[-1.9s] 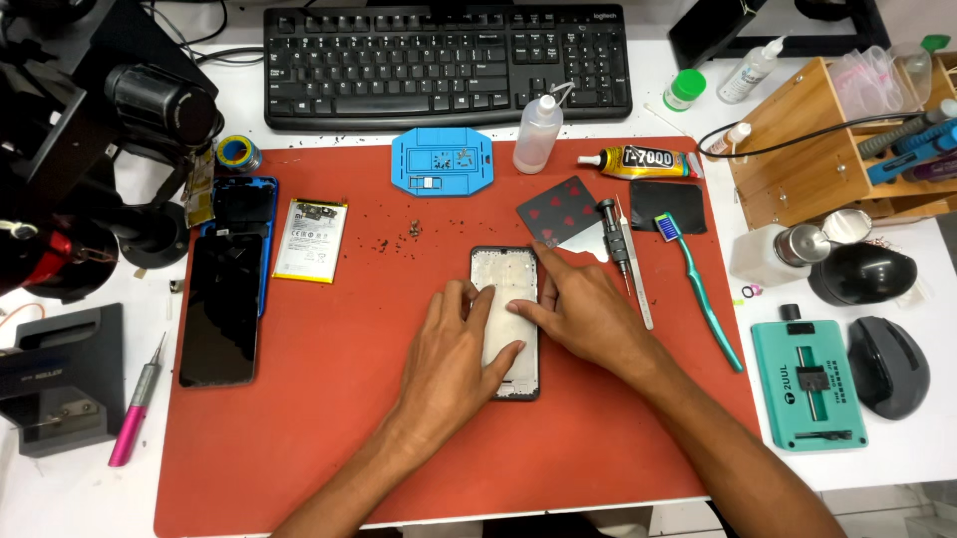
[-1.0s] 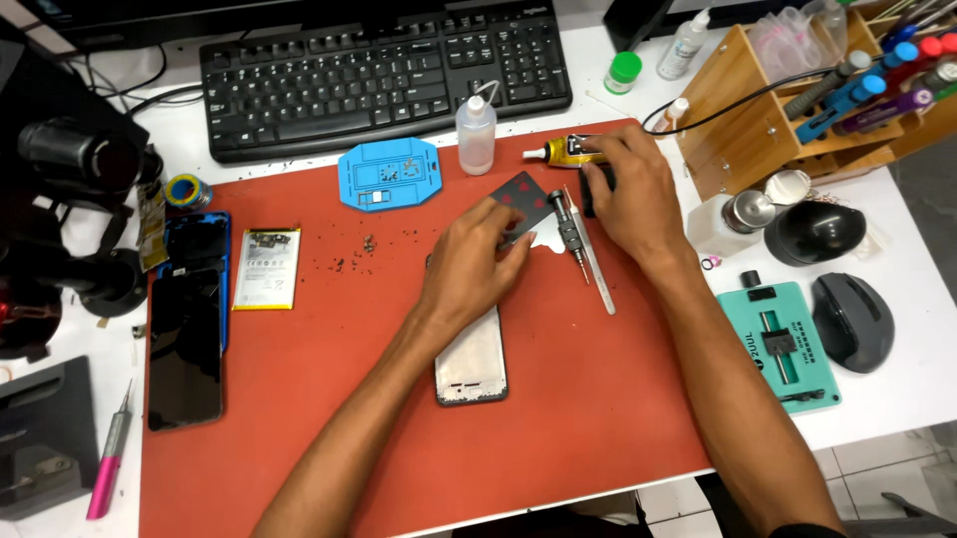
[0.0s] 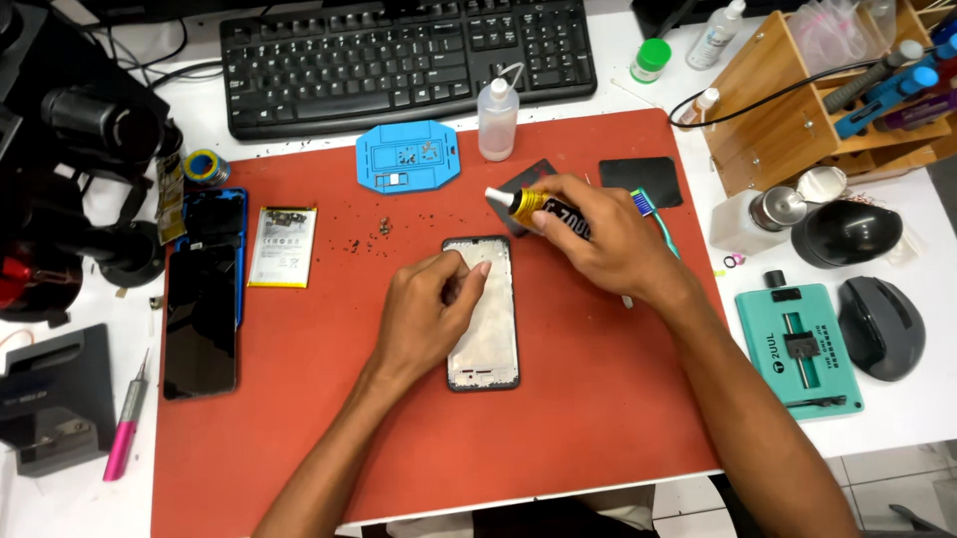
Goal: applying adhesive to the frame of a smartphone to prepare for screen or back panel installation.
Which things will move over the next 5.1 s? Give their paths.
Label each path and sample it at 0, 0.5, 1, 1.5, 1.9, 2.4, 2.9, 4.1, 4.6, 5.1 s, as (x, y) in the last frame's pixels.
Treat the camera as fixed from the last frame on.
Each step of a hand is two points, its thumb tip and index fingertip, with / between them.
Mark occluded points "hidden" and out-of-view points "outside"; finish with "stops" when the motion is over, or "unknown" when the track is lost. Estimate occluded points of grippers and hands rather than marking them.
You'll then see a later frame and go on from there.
yellow T-7000 glue tube: (562, 217) (498, 316) (494, 311) (504, 280) (515, 255) (547, 225) (548, 218) (552, 207) stops
small white glue cap: (498, 197) (436, 322) (428, 318) (436, 275) (444, 249) (453, 220) (452, 204) stops
left hand: (484, 271)/(465, 296) (435, 323)/(443, 329) (433, 309)/(438, 321) (448, 271)/(452, 280) (457, 224)/(439, 277) (456, 218)/(462, 217) (452, 203)/(452, 202) unknown
right hand: (533, 215)/(529, 192) (470, 322)/(456, 300) (466, 321)/(452, 297) (477, 283)/(470, 260) (506, 266)/(499, 233) (548, 236)/(547, 214) (545, 230)/(545, 198) (533, 215)/(561, 203) (529, 222)/(548, 208) (533, 212)/(552, 206)

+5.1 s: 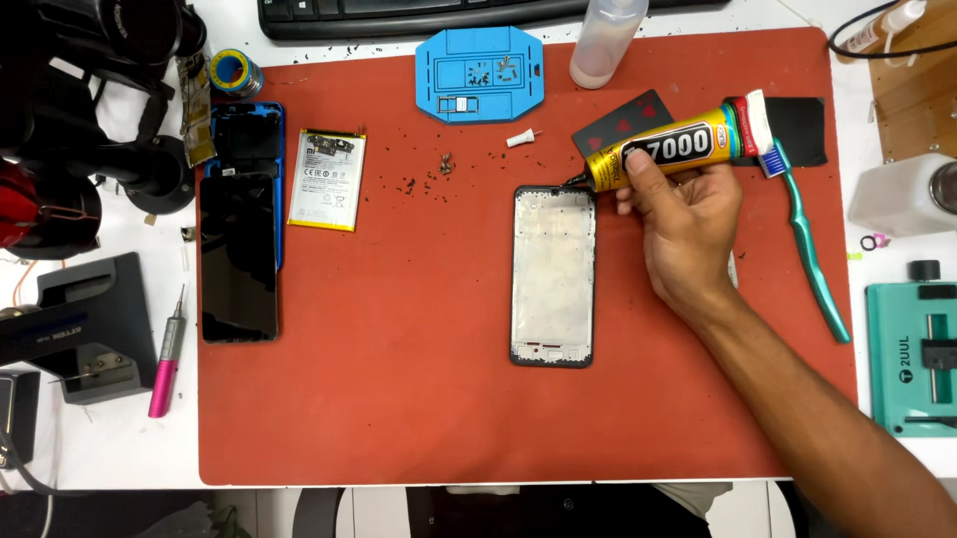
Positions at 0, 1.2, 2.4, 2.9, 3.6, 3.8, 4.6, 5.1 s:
yellow T-7000 glue tube: (673, 146) (672, 172) (585, 178) (561, 156) (559, 170) stops
left hand: outside (587, 368)/(522, 209) (477, 323)/(468, 183) (484, 313)/(477, 214) stops
right hand: (633, 151)/(655, 144) (615, 172)/(620, 163) (521, 217)/(524, 177) (506, 206)/(516, 187) stops

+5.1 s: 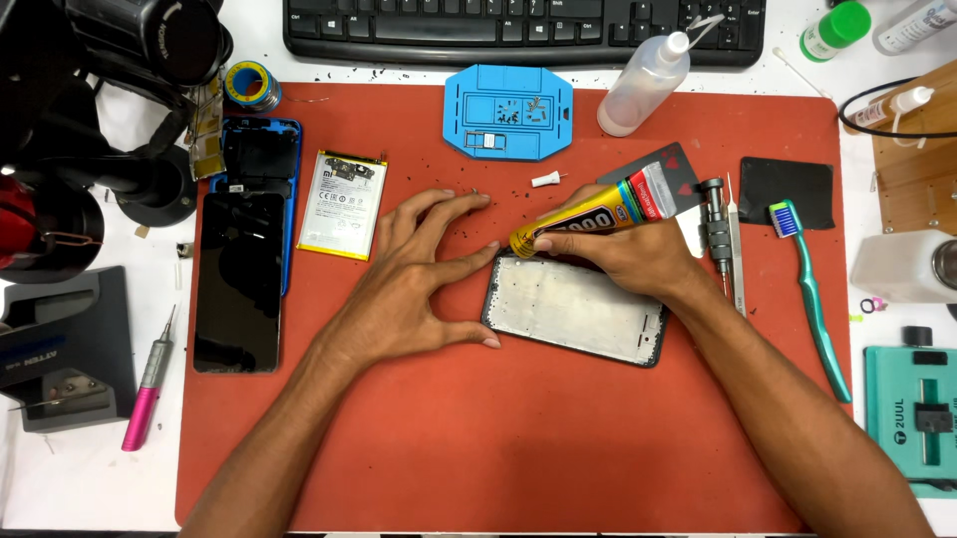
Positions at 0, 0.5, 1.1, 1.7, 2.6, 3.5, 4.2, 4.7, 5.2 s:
smartphone frame with silver inner plate: (574, 309) (575, 308) (575, 307) (579, 308) (595, 311) stops
yellow T-7000 glue tube: (591, 215) (592, 217) (595, 218) (607, 205) (604, 230) (604, 229) (598, 249) (601, 243) (602, 251)
left hand: (497, 350)/(497, 256) (497, 350)/(497, 256) (496, 350)/(496, 262) (501, 334)/(495, 313) (507, 365)/(510, 346) (508, 358)/(511, 344) (506, 357)/(512, 344) (507, 364)/(529, 342) (512, 362)/(534, 337)
right hand: (536, 242)/(543, 224) (538, 242)/(545, 226) (539, 239)/(546, 227) (546, 232)/(556, 218) (555, 259)/(569, 246) (555, 256)/(567, 243) (543, 259)/(551, 249) stops

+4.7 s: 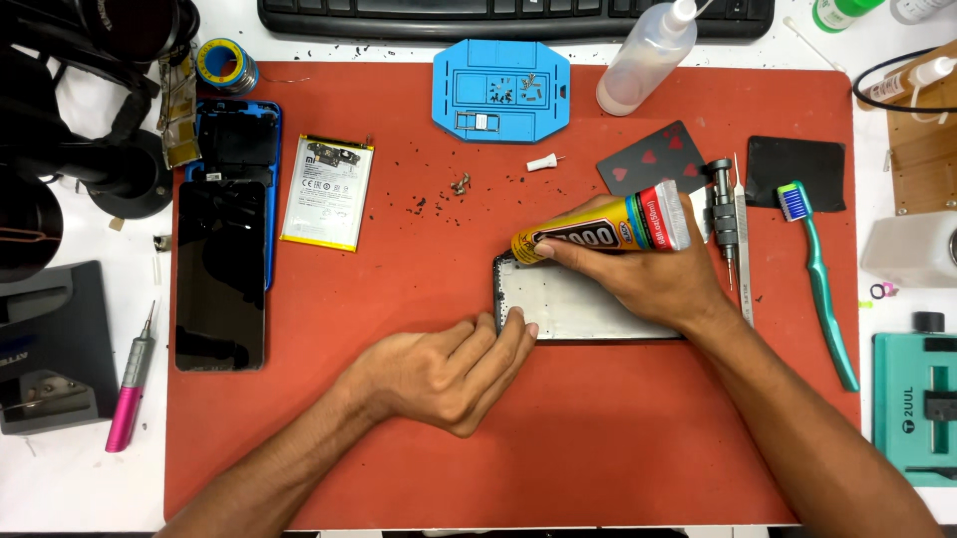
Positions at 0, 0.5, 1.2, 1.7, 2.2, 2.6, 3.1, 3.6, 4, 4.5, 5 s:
smartphone frame with silver inner plate: (591, 299) (592, 298) (591, 296) (591, 296) (579, 291) stops
yellow T-7000 glue tube: (598, 230) (599, 239) (605, 230) (607, 230) (623, 214) (615, 268) (600, 295) (598, 294) (593, 297) (606, 295) (609, 293)
left hand: (500, 360)/(523, 335) (505, 357)/(529, 331) (511, 341)/(516, 315) (508, 340)/(515, 322) (498, 336)/(502, 324) (505, 340)/(502, 329) (519, 352)/(508, 323) (522, 351)/(519, 323) (526, 342)/(523, 315) stops
right hand: (538, 246)/(550, 234) (541, 248)/(550, 235) (546, 242)/(556, 231) (548, 246)/(558, 233) (560, 233)/(577, 214) (544, 258)/(572, 248) (546, 273)/(563, 263) (546, 272)/(563, 263) (548, 278)/(560, 265) (561, 271)/(575, 264) (562, 266)/(575, 259)

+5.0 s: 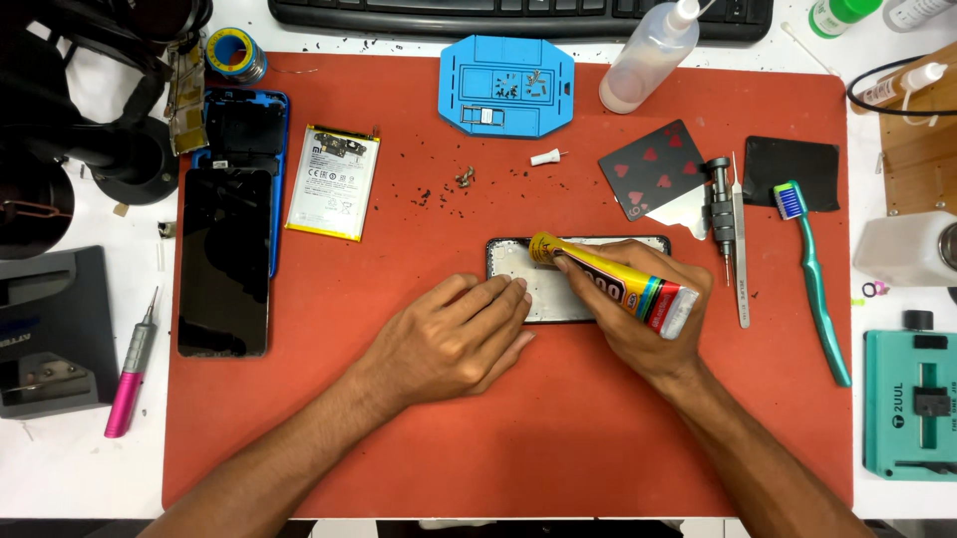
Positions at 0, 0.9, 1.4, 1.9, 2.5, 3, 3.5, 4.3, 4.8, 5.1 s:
yellow T-7000 glue tube: (613, 284) (620, 281) (619, 285) (623, 284) (628, 280) (632, 277) (635, 278) (638, 277) (644, 275) (647, 276)
right hand: (567, 257)/(580, 250) (573, 255)/(588, 253) (572, 254)/(588, 258) (580, 254)/(596, 261) (576, 250)/(596, 256) (580, 247)/(599, 256) (584, 247)/(603, 256) (588, 245)/(606, 256) (593, 246)/(613, 255) (599, 244)/(616, 255)

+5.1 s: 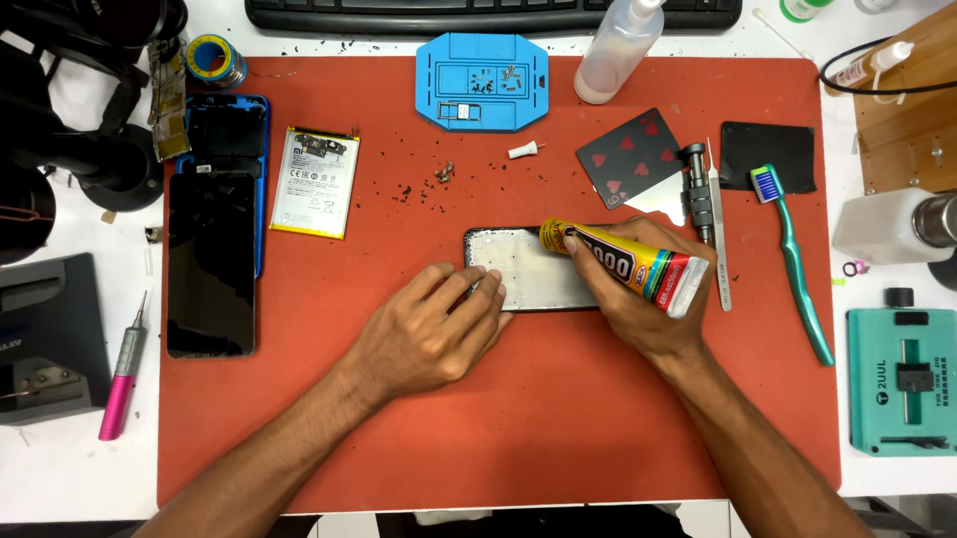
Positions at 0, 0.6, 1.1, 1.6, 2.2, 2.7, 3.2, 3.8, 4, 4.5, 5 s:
smartphone frame with silver inner plate: (558, 269) (558, 270) (523, 265) stops
yellow T-7000 glue tube: (624, 262) (626, 258) (588, 250) (591, 253) (593, 255) (594, 257) (599, 258) (604, 258) (607, 258) (613, 256) (617, 255)
left hand: (504, 308)/(500, 298) (504, 320)/(473, 205) (464, 317)/(431, 175) (473, 309)/(476, 288) (485, 307)/(479, 287) stops
right hand: (576, 233)/(593, 243) (572, 237)/(590, 239) (537, 235)/(552, 235) (541, 236)/(556, 238) (544, 233)/(560, 236) (547, 233)/(563, 239) (550, 231)/(568, 240) (555, 230)/(574, 242) (556, 230)/(577, 242) (559, 232)/(582, 243) (565, 231)/(587, 239)

